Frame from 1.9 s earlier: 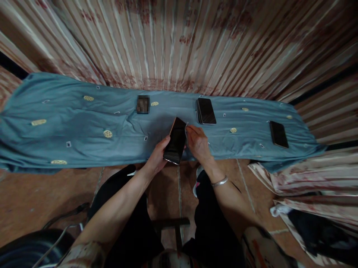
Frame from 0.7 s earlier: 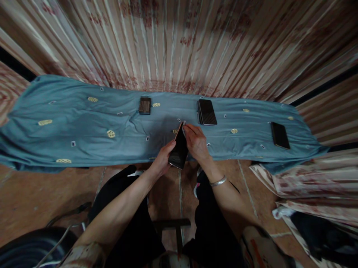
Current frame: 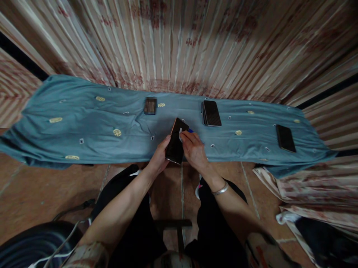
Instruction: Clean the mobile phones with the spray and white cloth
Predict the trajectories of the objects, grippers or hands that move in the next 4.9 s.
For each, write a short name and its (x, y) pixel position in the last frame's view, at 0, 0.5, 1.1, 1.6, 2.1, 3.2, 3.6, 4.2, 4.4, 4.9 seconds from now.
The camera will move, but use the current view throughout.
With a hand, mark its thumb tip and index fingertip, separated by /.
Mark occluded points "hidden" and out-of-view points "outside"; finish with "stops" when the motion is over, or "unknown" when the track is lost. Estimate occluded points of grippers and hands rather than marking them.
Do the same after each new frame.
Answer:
rose-gold flip phone with checkered case: (176, 141) (178, 143) (180, 144) (180, 145) (182, 153) (181, 144) (178, 142) (177, 141) (174, 138) (177, 142)
white cloth: (181, 133) (176, 135) (175, 134) (175, 135) (185, 130) (193, 132) (188, 135) (186, 133) (182, 136) (188, 131)
left hand: (173, 133)/(178, 138) (174, 134)/(181, 137) (176, 136)/(183, 137) (177, 137)/(183, 139) (184, 143)/(190, 146) (179, 138)/(186, 141) (175, 135)/(181, 139) (175, 135)/(179, 138) (172, 134)/(177, 135) (177, 138)/(182, 138)
right hand: (183, 140)/(176, 134) (180, 142)/(171, 136) (181, 142)/(171, 135) (180, 142)/(171, 136) (188, 135)/(180, 128) (194, 132)/(189, 128) (190, 134)/(184, 131) (188, 136)/(182, 133) (183, 140)/(177, 136) (189, 133)/(183, 131)

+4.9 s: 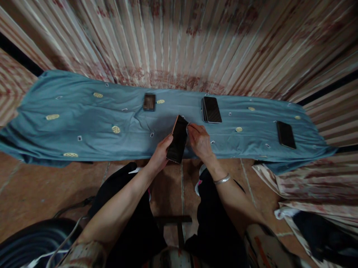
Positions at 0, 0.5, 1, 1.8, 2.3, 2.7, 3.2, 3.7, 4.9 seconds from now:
rose-gold flip phone with checkered case: (177, 139) (171, 137) (173, 138) (176, 138) (179, 140) (182, 143) (183, 143) (179, 140) (177, 132)
white cloth: (187, 127) (179, 131) (181, 123) (182, 120) (185, 121) (185, 123) (184, 128) (178, 132) (167, 143)
left hand: (177, 134)/(182, 135) (167, 132)/(172, 134) (168, 131)/(175, 133) (174, 131)/(178, 134) (178, 132)/(182, 136) (180, 133)/(185, 139) (180, 128)/(187, 135) (173, 125)/(183, 132) (165, 124)/(177, 135)
right hand: (189, 130)/(182, 128) (180, 135)/(174, 132) (182, 126)/(176, 124) (184, 125)/(177, 121) (187, 127)/(180, 122) (187, 129)/(179, 123) (187, 132)/(179, 127) (180, 137)/(172, 132) (171, 151)/(161, 147)

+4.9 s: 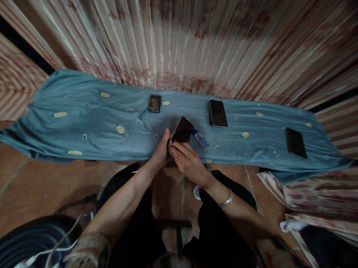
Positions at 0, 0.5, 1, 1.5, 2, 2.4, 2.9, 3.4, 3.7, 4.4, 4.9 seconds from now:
rose-gold flip phone with checkered case: (181, 135) (181, 134) (181, 134) (176, 132) (173, 131) (178, 135) (177, 135) (180, 136) (180, 137) (183, 141) (184, 142)
white cloth: (171, 146) (171, 146) (171, 145) (169, 147) (177, 145) (183, 140) (182, 141) (178, 141) (178, 142) (179, 141) (181, 138)
left hand: (169, 126)/(181, 138) (169, 125)/(182, 137) (170, 126)/(184, 135) (163, 123)/(181, 131) (161, 123)/(177, 129) (167, 124)/(179, 132) (167, 124)/(179, 132) (170, 127)/(179, 137) (171, 127)/(180, 137) (176, 131)/(183, 141) (179, 133)/(187, 138)
right hand: (175, 154)/(165, 149) (174, 154)/(165, 149) (175, 153)/(166, 149) (174, 156)/(164, 151) (180, 152)/(173, 148) (186, 145)/(177, 140) (183, 147)/(176, 142) (181, 149)/(173, 144) (181, 149)/(173, 144) (182, 148)/(173, 142) (184, 145)/(176, 139)

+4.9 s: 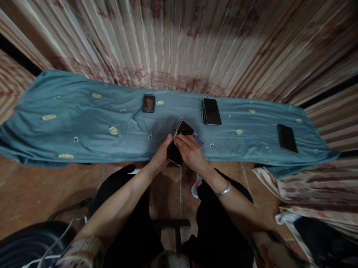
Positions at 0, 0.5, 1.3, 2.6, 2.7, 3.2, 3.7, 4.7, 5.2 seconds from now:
rose-gold flip phone with checkered case: (179, 141) (182, 148) (180, 143) (168, 142) (168, 142) (167, 140) (165, 132) (200, 124) (218, 118)
white cloth: (175, 138) (186, 129) (195, 133) (181, 145) (181, 146) (185, 147) (187, 152) (211, 141) (222, 137)
left hand: (173, 132)/(181, 138) (179, 136)/(189, 139) (173, 136)/(184, 137) (160, 130)/(169, 132) (160, 129)/(168, 132) (156, 129)/(167, 130) (154, 121)/(166, 119) (181, 122)/(189, 121) (205, 128)/(207, 124)
right hand: (179, 144)/(171, 139) (188, 131)/(181, 127) (195, 126)/(191, 124) (184, 144)/(176, 139) (183, 144)/(175, 139) (186, 139)/(183, 136) (183, 143)/(179, 145) unknown

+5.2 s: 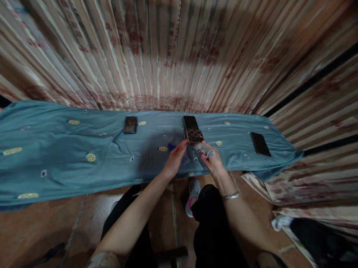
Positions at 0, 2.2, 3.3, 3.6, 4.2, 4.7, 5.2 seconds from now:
rose-gold flip phone with checkered case: (195, 136) (192, 123) stops
white cloth: (204, 151) (198, 134) (160, 155) (162, 150) (168, 156) (167, 161) (166, 151)
small black phone: (130, 125) (130, 125) (130, 127) (144, 129) (150, 145) (147, 151) (157, 157)
left hand: (186, 145)/(188, 141) (183, 134)/(179, 127) (134, 132)/(120, 122) (142, 135)/(135, 128) (142, 146)/(140, 137) (143, 143)/(152, 146) (152, 150)/(159, 150)
right hand: (201, 143)/(202, 144) (194, 123)/(196, 123) (150, 142)/(147, 149) (154, 138)/(152, 144) (156, 144)/(158, 148) (156, 146)/(158, 150) (166, 145)/(163, 140)

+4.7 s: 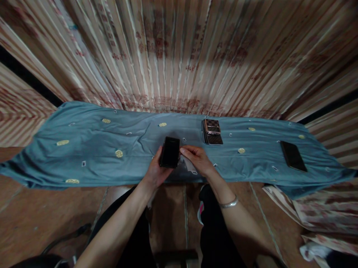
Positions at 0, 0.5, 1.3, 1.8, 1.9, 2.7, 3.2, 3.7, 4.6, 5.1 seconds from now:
white cloth: (189, 165) (187, 154) (172, 161) (180, 147) (176, 148) (178, 148) (180, 147) (191, 159) (181, 157) (171, 170)
small black phone: (170, 153) (178, 159) (176, 154) (177, 160) (175, 162) (175, 161) (176, 160) (181, 160) (173, 154) (164, 151)
left hand: (165, 144)/(173, 147) (172, 151)/(179, 152) (171, 150)/(173, 154) (178, 152)/(180, 158) (177, 152)/(179, 156) (177, 152)/(181, 150) (178, 153)/(182, 152) (182, 156)/(185, 157) (166, 145)/(173, 148) (156, 145)/(169, 143)
right hand: (180, 148)/(179, 152) (187, 148)/(184, 143) (174, 163)/(165, 156) (183, 155)/(174, 148) (181, 157)/(172, 152) (183, 156)/(174, 149) (184, 155)/(175, 149) (190, 151)/(182, 150) (182, 152)/(177, 149) (171, 163)/(168, 161)

